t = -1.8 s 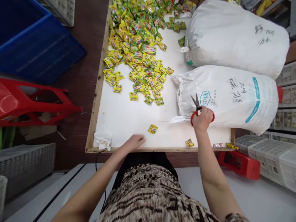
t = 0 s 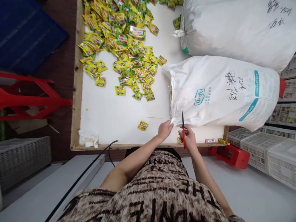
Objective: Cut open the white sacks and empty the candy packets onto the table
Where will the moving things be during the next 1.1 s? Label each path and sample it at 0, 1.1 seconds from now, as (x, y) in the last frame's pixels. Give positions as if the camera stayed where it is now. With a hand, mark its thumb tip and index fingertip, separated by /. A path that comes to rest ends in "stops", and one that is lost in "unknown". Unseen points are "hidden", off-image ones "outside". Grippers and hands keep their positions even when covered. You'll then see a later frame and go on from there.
white sack with teal print: (224, 93) (214, 89)

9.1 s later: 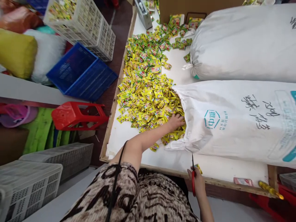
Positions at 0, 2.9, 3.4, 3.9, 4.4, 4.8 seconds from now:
red-handled scissors: (193, 175) hidden (119, 89) (155, 32) (177, 30) (177, 34)

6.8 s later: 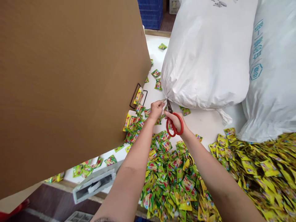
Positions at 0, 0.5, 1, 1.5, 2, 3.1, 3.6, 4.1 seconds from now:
red-handled scissors: (173, 118) (184, 140) (180, 118) (177, 120) (176, 120) (181, 120) (194, 142) (202, 153)
plain white sack with black handwriting: (209, 52) (208, 50) (209, 45) (207, 49) (207, 52) (206, 57) (208, 54) hidden
left hand: (165, 104)/(163, 108) (169, 101)/(168, 99) (165, 101)/(166, 104) (165, 102)/(166, 103) (165, 103)/(167, 106) (166, 106)/(167, 113) (164, 100)/(165, 100) unknown
right hand: (165, 112)/(166, 118) (175, 137)/(176, 138) (169, 119)/(173, 119) (167, 119)/(172, 121) (170, 119)/(171, 119) (171, 121)/(175, 124) (186, 140)/(184, 139) (194, 149)/(193, 147)

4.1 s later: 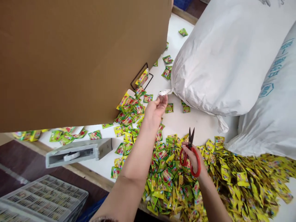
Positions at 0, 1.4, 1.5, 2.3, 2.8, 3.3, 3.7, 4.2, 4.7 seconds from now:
red-handled scissors: (191, 152) (188, 112) (188, 110) (189, 109) (221, 205) (235, 159) (220, 143) (222, 139) (233, 172)
plain white sack with black handwriting: hidden (231, 56) (231, 56) (231, 56) (231, 56) (218, 67) (213, 73) (209, 78) (217, 72)
right hand: (184, 146)/(183, 144) (177, 113)/(185, 116) (176, 111)/(185, 114) (178, 110)/(186, 113) (213, 193)/(208, 189) (234, 155)/(222, 152) (219, 138)/(210, 137) (222, 131)/(213, 135) (233, 166)/(221, 165)

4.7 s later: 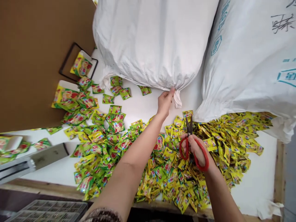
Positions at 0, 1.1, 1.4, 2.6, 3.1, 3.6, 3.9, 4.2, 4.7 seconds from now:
red-handled scissors: (191, 142) (186, 112) (186, 107) (183, 105) (186, 115) (193, 142) (187, 143) (184, 134) (165, 108)
plain white sack with black handwriting: (155, 34) (156, 34) (155, 39) (154, 49) (153, 46) (156, 36) (155, 35) (155, 39) (155, 39)
left hand: (175, 90)/(174, 96) (166, 93)/(164, 96) (165, 94)/(164, 97) (162, 92)/(160, 98) (166, 92)/(165, 97) (161, 106)/(160, 106) (168, 96)/(169, 102) (157, 101)/(157, 107) (155, 105)/(153, 114)
right hand: (189, 135)/(181, 138) (175, 111)/(183, 114) (181, 109)/(189, 105) (178, 107)/(181, 104) (177, 115)/(181, 114) (182, 143)/(183, 137) (176, 143)/(178, 136) (174, 132)/(175, 129) (155, 108)/(162, 112)

